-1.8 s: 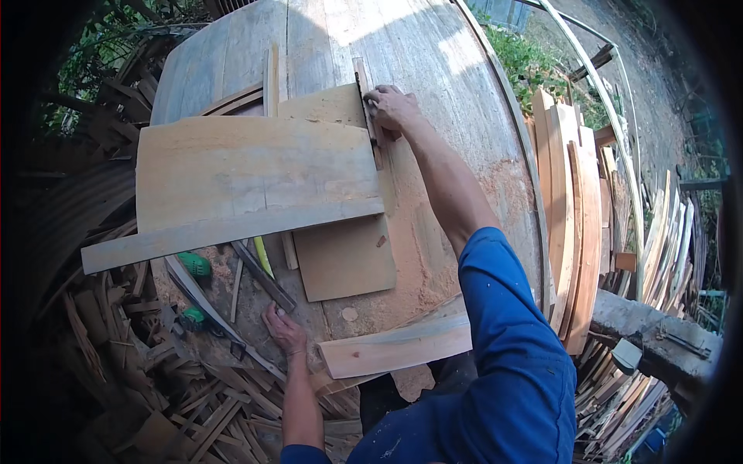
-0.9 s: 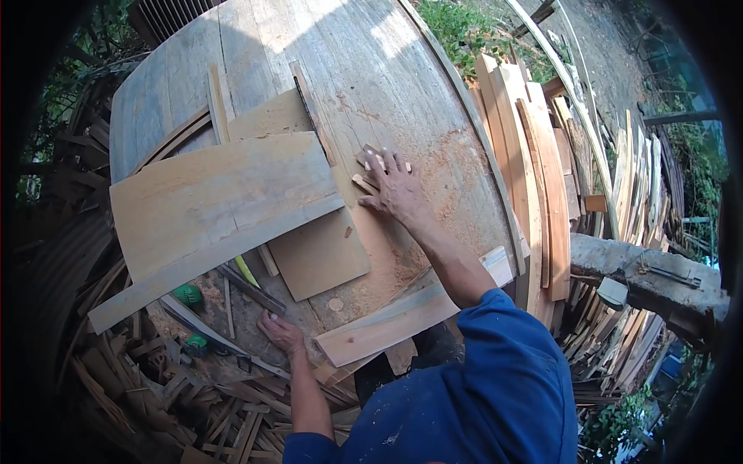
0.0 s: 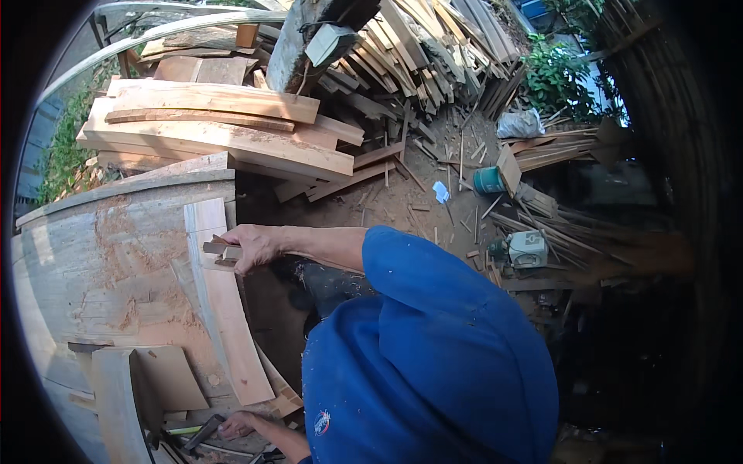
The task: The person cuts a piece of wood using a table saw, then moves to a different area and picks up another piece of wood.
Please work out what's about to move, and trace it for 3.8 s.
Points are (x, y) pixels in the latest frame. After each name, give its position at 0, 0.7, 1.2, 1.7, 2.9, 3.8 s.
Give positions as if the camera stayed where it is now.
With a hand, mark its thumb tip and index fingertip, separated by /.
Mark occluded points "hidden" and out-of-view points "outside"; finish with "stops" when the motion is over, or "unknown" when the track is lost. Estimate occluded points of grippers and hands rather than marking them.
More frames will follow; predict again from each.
small wood offcuts: (222, 252) (439, 289) (448, 297) hidden (500, 156) (537, 126)
left hand: (217, 428)/(220, 428) (343, 265)/(330, 265) (438, 204)/(427, 203) (458, 177)/(449, 178) (475, 114)/(469, 116) (485, 96)/(482, 97)
right hand: (241, 271)/(223, 261) (438, 298)/(439, 283) (445, 298)/(446, 303) (452, 265)/(454, 268) (499, 157)/(497, 156) (539, 129)/(539, 129)

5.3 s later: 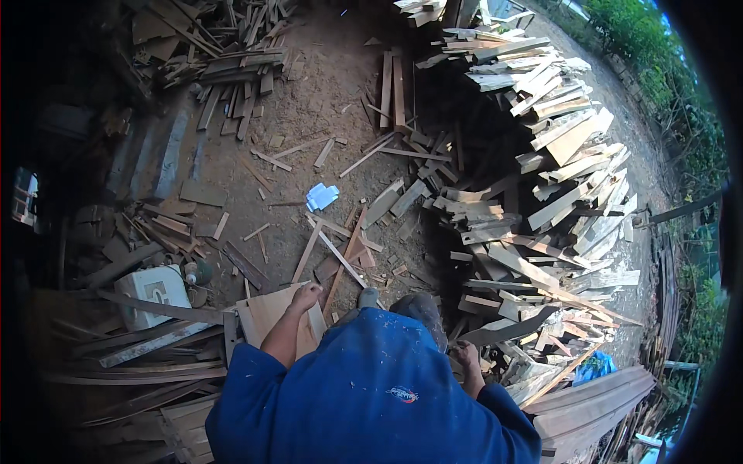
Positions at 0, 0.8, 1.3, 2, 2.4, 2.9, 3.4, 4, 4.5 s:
left hand: (323, 288)/(321, 290) (329, 183)/(326, 189) (302, 110)/(302, 116) (286, 55)/(282, 63) (324, 22)/(317, 24) (319, 21)/(314, 22) (333, 15)/(331, 18) outside outside
right hand: (456, 348)/(460, 344) (435, 173)/(436, 173) (421, 120)/(422, 123) (370, 48)/(372, 52) (363, 36)/(371, 39) (376, 41)/(388, 40) outside outside outside

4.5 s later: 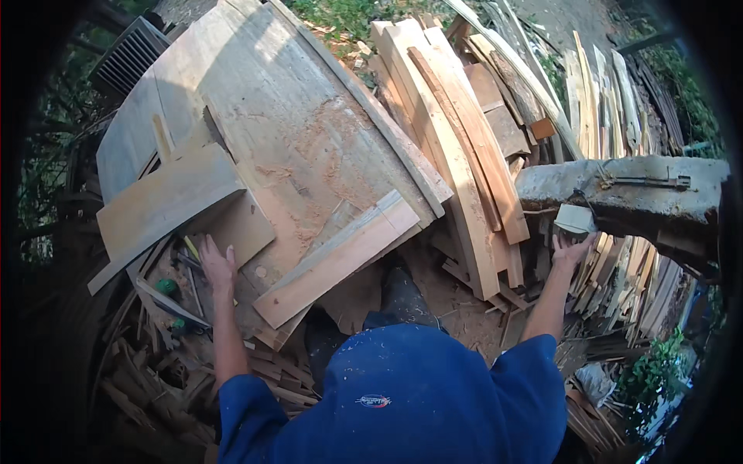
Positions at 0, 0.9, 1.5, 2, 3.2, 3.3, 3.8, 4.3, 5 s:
pale pinkish wooden plank: (340, 258) (340, 258) (343, 267) (149, 238) (159, 220) (160, 220) (164, 217) (156, 216) (164, 218)
wooden saw sled jig: (180, 209) (175, 211) (171, 235) stops
left hand: (228, 248)/(208, 236) (215, 220)/(198, 197) (269, 320)/(256, 319) (78, 298)/(79, 299) (87, 280)/(92, 288) (89, 280)/(95, 284) (99, 263)/(103, 263) (102, 268)/(97, 274) (100, 272)/(104, 269)
right hand: (594, 232)/(582, 230) (584, 231)/(575, 238) (342, 264)/(321, 264) (183, 251)/(151, 235) (180, 247)/(155, 205) (181, 244)/(156, 204) unknown

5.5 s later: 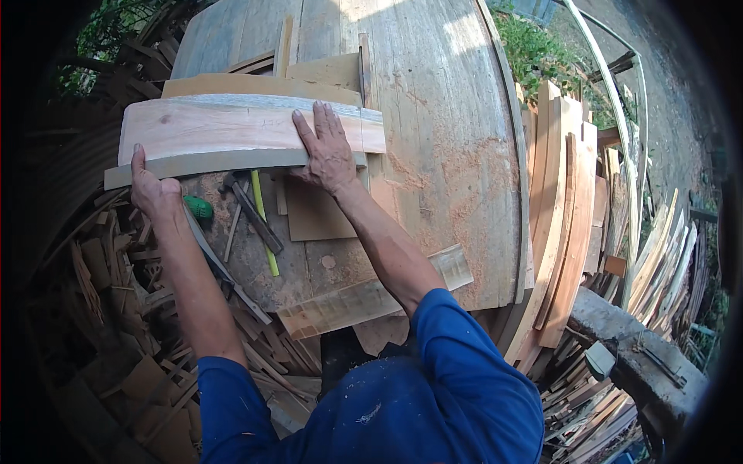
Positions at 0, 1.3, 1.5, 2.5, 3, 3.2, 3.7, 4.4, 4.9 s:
pale pinkish wooden plank: (250, 128) (251, 99) (249, 98) (260, 95) (261, 93) (260, 93) (261, 88) (259, 73) (264, 65)
wooden saw sled jig: (258, 159) (257, 132) (256, 130) (266, 122) (266, 119) (265, 119) (265, 114) (263, 99) (266, 91)
left hand: (141, 144)/(145, 148) (146, 115)/(147, 120) (147, 111)/(149, 119) (143, 104)/(145, 110) (143, 103)/(144, 110) (142, 103)/(144, 110) (142, 99)/(145, 106) (147, 81)/(146, 91) (149, 74)/(147, 84)
right hand: (290, 170)/(297, 113) (296, 143)/(299, 90) (295, 142)/(299, 86) (288, 132)/(296, 80) (290, 129)/(296, 80) (288, 129)/(296, 80) (284, 126)/(295, 76) unknown

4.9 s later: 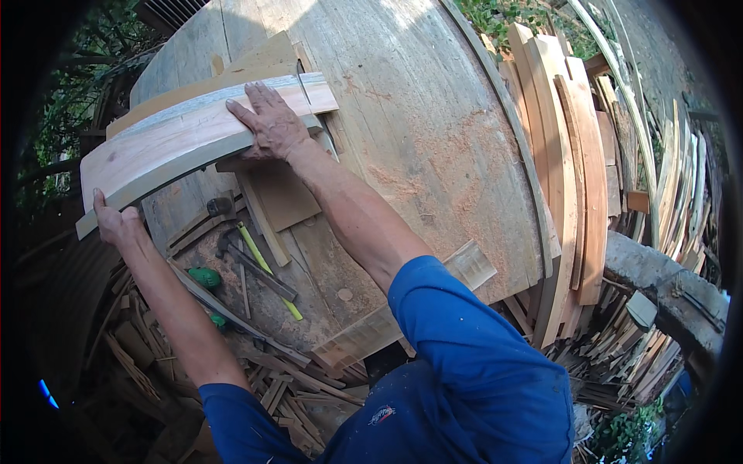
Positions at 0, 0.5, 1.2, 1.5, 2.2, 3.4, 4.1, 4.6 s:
pale pinkish wooden plank: (202, 125) (200, 120) (202, 116) (204, 114) (206, 182) (197, 199) (191, 179) (190, 170)
wooden saw sled jig: (216, 150) (213, 143) (213, 136) (215, 135) (227, 209) (217, 227) (213, 209) (210, 199)
left hand: (98, 187)/(103, 194) (95, 180)/(100, 184) (95, 173)/(100, 178) (96, 172)/(101, 176) (116, 246)/(125, 244) (121, 254)/(126, 254) (115, 236)/(119, 237) (113, 225)/(117, 228)
right hand: (238, 153)/(228, 102) (237, 144)/(225, 97) (238, 134)/(225, 92) (238, 141)/(228, 93) unknown

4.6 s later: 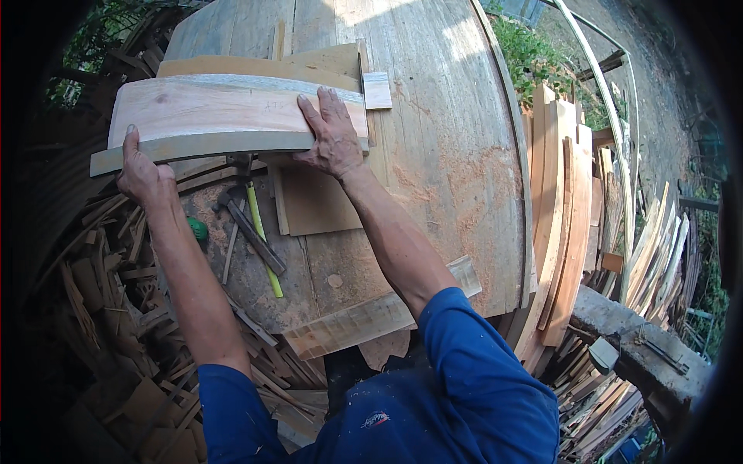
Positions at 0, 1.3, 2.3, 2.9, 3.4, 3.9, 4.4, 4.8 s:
pale pinkish wooden plank: (237, 107) (246, 97) (248, 93) (245, 91) (246, 88) (247, 84) (246, 81) (237, 81)
wooden saw sled jig: (244, 142) (255, 128) (254, 123) (251, 120) (252, 117) (253, 111) (251, 109) (242, 108)
left hand: (135, 126)/(134, 134) (131, 112)/(133, 122) (128, 111)/(129, 120) (124, 109)/(125, 119) (125, 107)/(125, 117) (127, 102)/(127, 112) (126, 99)/(126, 110) (126, 94)/(126, 106)
right hand: (295, 156)/(302, 96) (290, 143)/(300, 85) (281, 137)/(295, 82) (280, 133)/(295, 79) (282, 128)/(295, 78) (280, 125)/(295, 73) (278, 121)/(293, 70) unknown

